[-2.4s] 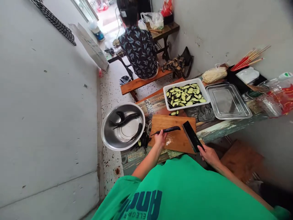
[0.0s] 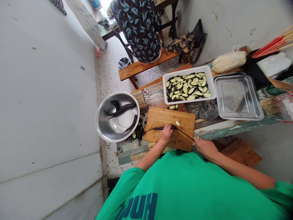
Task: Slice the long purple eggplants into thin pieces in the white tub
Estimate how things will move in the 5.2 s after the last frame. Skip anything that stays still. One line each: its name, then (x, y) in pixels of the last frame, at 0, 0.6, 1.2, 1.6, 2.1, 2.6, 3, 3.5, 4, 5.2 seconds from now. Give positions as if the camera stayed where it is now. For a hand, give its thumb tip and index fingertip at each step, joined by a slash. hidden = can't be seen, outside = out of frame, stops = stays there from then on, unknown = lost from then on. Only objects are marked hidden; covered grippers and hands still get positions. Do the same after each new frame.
black cleaver: (185, 134) (185, 136) (178, 128) (179, 131) (180, 132) (170, 121) (177, 128) (179, 131) (173, 123) (173, 130)
left hand: (174, 130)/(174, 131) (172, 131)/(172, 133) (170, 131)/(171, 132) (170, 130)/(171, 131) (168, 130)/(169, 132) (166, 132)/(167, 129) (168, 129)/(170, 129) (169, 129)/(169, 132) (168, 129)/(169, 130) (165, 128)/(166, 128)
right hand: (193, 143)/(195, 144) (196, 145)/(199, 146) (186, 136)/(189, 136) (187, 137)/(190, 138) (189, 138)/(193, 139) (177, 128)/(181, 127) (187, 135)/(191, 136) (188, 139)/(191, 140) (180, 132)/(183, 133) (181, 138)/(185, 138)

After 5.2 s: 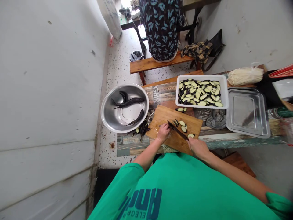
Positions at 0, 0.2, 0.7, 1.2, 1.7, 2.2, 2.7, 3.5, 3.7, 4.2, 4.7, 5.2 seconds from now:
black cleaver: (179, 131) (180, 132) (179, 125) (177, 132) (171, 126) (187, 131) (188, 137) (192, 144) (206, 140) (196, 136) (210, 103) hidden
bunch of eggplant slices: (182, 126) (182, 126) (182, 126) (182, 126) (182, 126) (182, 126) (182, 126) (182, 126) (182, 126) (188, 128) (205, 96) hidden
left hand: (171, 128)/(172, 129) (170, 129)/(172, 130) (165, 129)/(166, 128) (167, 128)/(169, 128) (167, 128)/(169, 128) (146, 127)/(146, 126) (176, 123)/(177, 122) (191, 112)/(193, 106) (187, 104)/(188, 94) (192, 134)/(188, 123) (209, 100)/(207, 91) (148, 104)/(146, 103)
right hand: (186, 141)/(189, 142) (188, 141)/(191, 142) (185, 135)/(188, 136) (185, 140)/(188, 142) (178, 134)/(181, 135) (199, 136)/(199, 134) (202, 139)/(200, 137) (206, 152)/(204, 150) (209, 153)/(209, 156) (197, 143)/(197, 150) (206, 119)/(207, 125) unknown

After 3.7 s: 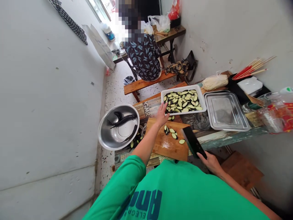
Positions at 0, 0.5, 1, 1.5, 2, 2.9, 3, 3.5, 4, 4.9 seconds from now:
black cleaver: (194, 143) (186, 141) (184, 109) hidden hidden (183, 144) (183, 144) (180, 141) (175, 135) (176, 140)
shorter purple eggplant: (133, 133) (133, 133) (133, 133) (133, 133) (133, 122) (164, 141) stops
bunch of eggplant slices: (172, 133) (178, 135) (180, 104) hidden hidden hidden hidden hidden hidden hidden
left hand: (169, 113)/(168, 105) (182, 140)/(177, 130) (183, 107)/(179, 101) (138, 119)/(137, 118) (134, 124)/(133, 120) (173, 140)/(173, 142) (173, 140)/(173, 142) (172, 140)/(173, 142) (172, 140)/(173, 141) (170, 140)/(170, 142)
right hand: (198, 155)/(200, 158) (187, 148)/(190, 155) (184, 123)/(187, 128) unknown

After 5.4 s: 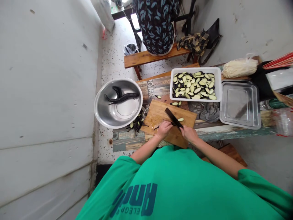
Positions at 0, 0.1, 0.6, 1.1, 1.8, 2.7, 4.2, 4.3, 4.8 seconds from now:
black cleaver: (174, 119) (175, 120) (174, 120) (178, 128) (174, 123) (174, 121) (171, 130) (171, 130) (174, 122)
shorter purple eggplant: (164, 125) (163, 124) (163, 124) (161, 125) (160, 127) (158, 127) (155, 128) (155, 128) (148, 126)
left hand: (171, 127)/(172, 126) (170, 126)/(170, 125) (169, 123)/(169, 122) (169, 126)/(168, 129) (168, 127)/(169, 128) (164, 129)/(166, 128) (159, 128)/(162, 130) (159, 128)/(162, 130) (150, 127)/(152, 125)
right hand: (180, 128)/(183, 130) (180, 128)/(184, 129) (181, 128)/(184, 128) (186, 137)/(189, 138) (180, 131)/(184, 131) (180, 129)/(184, 129) (179, 135)/(183, 135) (176, 135)/(181, 134) (184, 129)/(187, 130)

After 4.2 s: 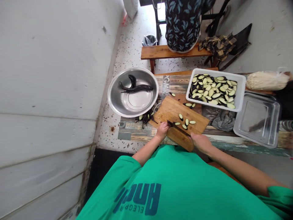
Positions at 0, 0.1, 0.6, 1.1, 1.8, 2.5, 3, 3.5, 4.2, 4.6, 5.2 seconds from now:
black cleaver: (180, 130) (180, 130) (186, 123) (201, 124) (204, 131) (189, 130) (181, 129) (181, 130) (175, 118) (189, 126) (190, 135)
shorter purple eggplant: (165, 125) (166, 125) (158, 121) (169, 113) (182, 103) (169, 120) (170, 125) (171, 125) (171, 124) hidden hidden
left hand: (169, 126)/(170, 128) (169, 126)/(171, 128) (160, 123)/(162, 121) (169, 116)/(173, 112) (186, 104)/(184, 104) (169, 122)/(171, 120) (173, 126)/(172, 128) (173, 125)/(174, 128) (174, 125)/(174, 128) (172, 122)/(175, 120) (183, 120)/(183, 121)
right hand: (188, 137)/(192, 138) (186, 136)/(190, 137) (195, 132)/(198, 133) (208, 137)/(210, 135) (211, 144)/(211, 142) (196, 141)/(196, 140) (187, 141)/(187, 141) (187, 142)/(188, 142) (181, 130)/(182, 131) (200, 137)/(201, 134) (204, 143)/(203, 139)

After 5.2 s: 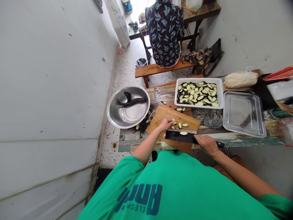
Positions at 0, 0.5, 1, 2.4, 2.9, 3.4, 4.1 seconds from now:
black cleaver: (183, 136) (195, 132) (182, 131) hidden hidden (183, 136) (187, 140)
long wavy purple eggplant: (133, 102) (133, 102) (133, 102) (133, 102) (133, 103) (138, 108) (161, 131)
left hand: (175, 123)/(175, 124) (174, 127)/(171, 119) (177, 131)/(174, 119) (155, 103)/(156, 99) (136, 101)/(139, 98) (143, 106)/(147, 99) (171, 133)/(173, 131)
right hand: (197, 141)/(195, 138) (197, 139)/(199, 144) (185, 137)/(187, 141) unknown

